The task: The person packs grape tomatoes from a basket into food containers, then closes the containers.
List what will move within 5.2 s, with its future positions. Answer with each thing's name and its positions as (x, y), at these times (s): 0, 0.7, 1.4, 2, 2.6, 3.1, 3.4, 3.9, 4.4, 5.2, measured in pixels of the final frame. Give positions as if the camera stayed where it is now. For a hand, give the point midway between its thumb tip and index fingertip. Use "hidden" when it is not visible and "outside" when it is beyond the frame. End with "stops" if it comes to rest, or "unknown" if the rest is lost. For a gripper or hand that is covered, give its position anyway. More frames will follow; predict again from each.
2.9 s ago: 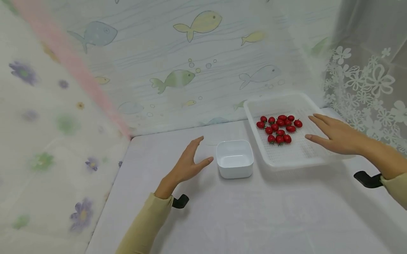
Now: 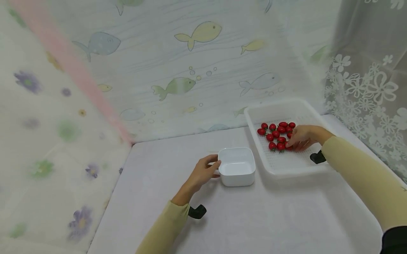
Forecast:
red grape tomato: (289, 147) (288, 138) (287, 134) (281, 137) (267, 144) (244, 153) (232, 156) (228, 161) (226, 163) (226, 165)
right hand: (286, 146) (287, 140) (285, 136) (279, 139) (265, 147) (241, 155) (231, 158) (226, 163) (225, 164) (225, 167)

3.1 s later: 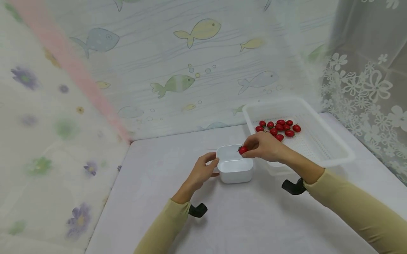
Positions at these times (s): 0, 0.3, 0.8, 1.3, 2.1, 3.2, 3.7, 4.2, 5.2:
red grape tomato: (243, 150) (231, 153) (227, 158) (224, 160) (224, 162) stops
right hand: (240, 152) (230, 155) (225, 160) (224, 161) (224, 164) (238, 152) (255, 144) (272, 136) (280, 132)

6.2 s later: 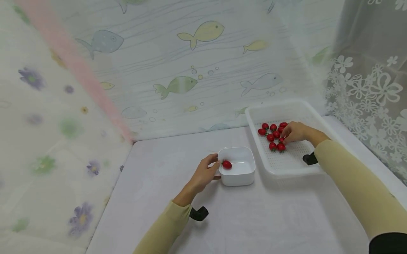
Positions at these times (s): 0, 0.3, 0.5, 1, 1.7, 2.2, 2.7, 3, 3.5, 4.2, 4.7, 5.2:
red grape tomato: (282, 140) (282, 141) (282, 141) (282, 141) (283, 137) (283, 135) (282, 136) (281, 138) (273, 143) (255, 150) (242, 156) (233, 161)
right hand: (280, 140) (281, 141) (281, 141) (281, 142) (281, 138) (282, 137) (280, 138) (277, 141) (270, 144) (252, 153) (239, 158) (230, 163)

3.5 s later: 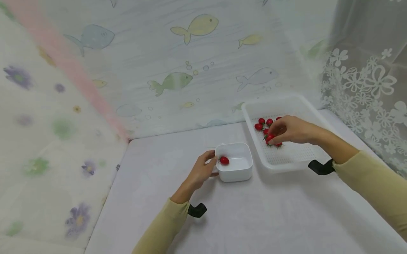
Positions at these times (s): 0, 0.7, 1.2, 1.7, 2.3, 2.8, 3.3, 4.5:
red grape tomato: (270, 139) (251, 147) (239, 152) (230, 158) (231, 159) stops
right hand: (267, 140) (248, 150) (236, 154) (227, 160) (228, 158) (227, 155) (232, 154) (260, 144)

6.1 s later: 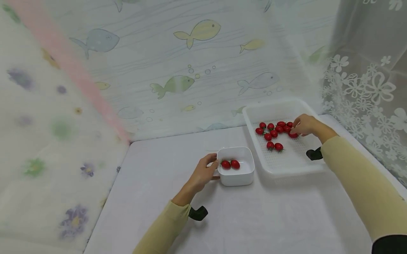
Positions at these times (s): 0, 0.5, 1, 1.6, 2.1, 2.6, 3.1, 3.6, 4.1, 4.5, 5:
red grape tomato: (294, 135) (295, 140) (291, 140) (289, 140) (286, 139) (283, 138) (282, 136) (281, 135) (279, 135) (277, 134) (276, 137)
right hand: (289, 130) (290, 135) (290, 136) (287, 138) (285, 140) (282, 139) (280, 136) (280, 135) (279, 135) (277, 137) (275, 140)

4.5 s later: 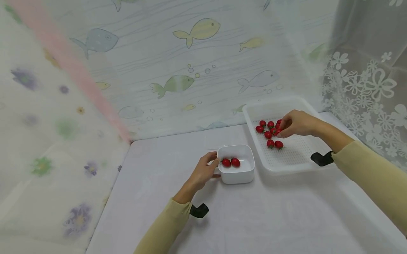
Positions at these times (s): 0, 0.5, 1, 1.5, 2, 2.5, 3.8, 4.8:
red grape tomato: (277, 132) (276, 135) (270, 140) (259, 148) (245, 157) (238, 162) (226, 169) (229, 168)
right hand: (277, 134) (275, 137) (269, 142) (259, 150) (244, 159) (233, 163) (227, 168) (234, 164)

